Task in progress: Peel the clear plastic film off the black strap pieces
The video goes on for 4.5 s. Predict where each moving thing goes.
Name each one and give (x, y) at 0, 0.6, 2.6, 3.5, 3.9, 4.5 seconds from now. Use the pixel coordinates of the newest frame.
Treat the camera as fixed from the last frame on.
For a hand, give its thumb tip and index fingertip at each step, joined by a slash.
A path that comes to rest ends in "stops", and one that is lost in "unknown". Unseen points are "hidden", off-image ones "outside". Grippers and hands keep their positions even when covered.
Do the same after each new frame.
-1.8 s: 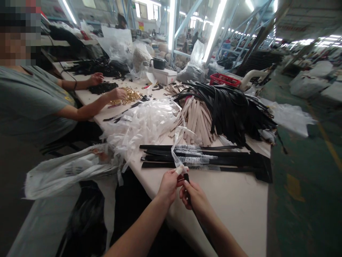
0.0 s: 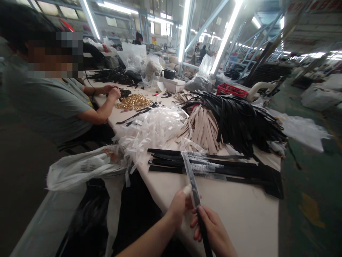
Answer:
black strap: (201, 218) (191, 205) (190, 199) (188, 199) (186, 197) (180, 181)
clear plastic sleeve: (190, 176) (181, 165) (185, 179) (185, 185) (185, 184) (179, 187)
left hand: (194, 187)/(198, 197) (190, 182)/(193, 188) (185, 170)/(189, 171) (181, 163)/(185, 164) (187, 182)/(190, 186) (184, 173)/(190, 176)
right hand: (199, 205)/(192, 214) (192, 211)/(186, 220) (194, 215)/(189, 230) (192, 216)/(187, 229) (185, 207)/(184, 221) (182, 157)/(184, 158)

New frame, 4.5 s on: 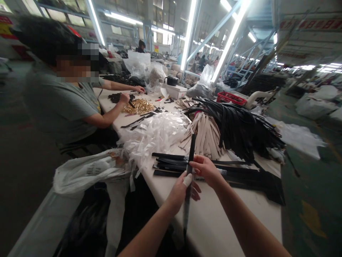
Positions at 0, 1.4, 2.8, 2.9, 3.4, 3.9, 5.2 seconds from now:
black strap: (188, 186) (214, 159) hidden hidden hidden hidden hidden
clear plastic sleeve: (188, 191) (213, 159) hidden hidden hidden hidden hidden
black strap: hidden hidden (242, 180) (232, 185) (215, 183) (214, 189) (221, 212)
clear plastic sleeve: hidden hidden (191, 135) (191, 136) (194, 136) (195, 148) (198, 162)
left hand: (193, 177)/(197, 181) (202, 168)/(202, 155) (188, 149)/(189, 148) (187, 147)/(188, 146) (190, 148)/(190, 147) (197, 154)/(198, 155) (206, 179)/(201, 181)
right hand: (190, 162)/(192, 163) (251, 155)/(251, 157) (230, 156)/(225, 160) (218, 158)/(214, 163) (203, 160)/(201, 161) (200, 164)/(197, 163) (203, 186)/(200, 188)

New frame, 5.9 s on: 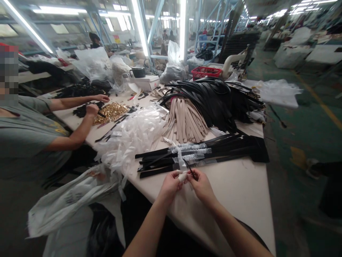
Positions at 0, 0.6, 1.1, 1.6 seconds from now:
black strap: (206, 196) (200, 200) (191, 198) (184, 190)
clear plastic sleeve: (180, 158) (174, 159) (173, 158) (163, 160)
left hand: (187, 175)/(187, 176) (180, 168)/(182, 170) (179, 168)/(182, 170) (172, 168)/(175, 171)
right hand: (186, 175)/(186, 176) (191, 180)/(186, 188) (186, 186)/(181, 197) (182, 191)/(180, 196)

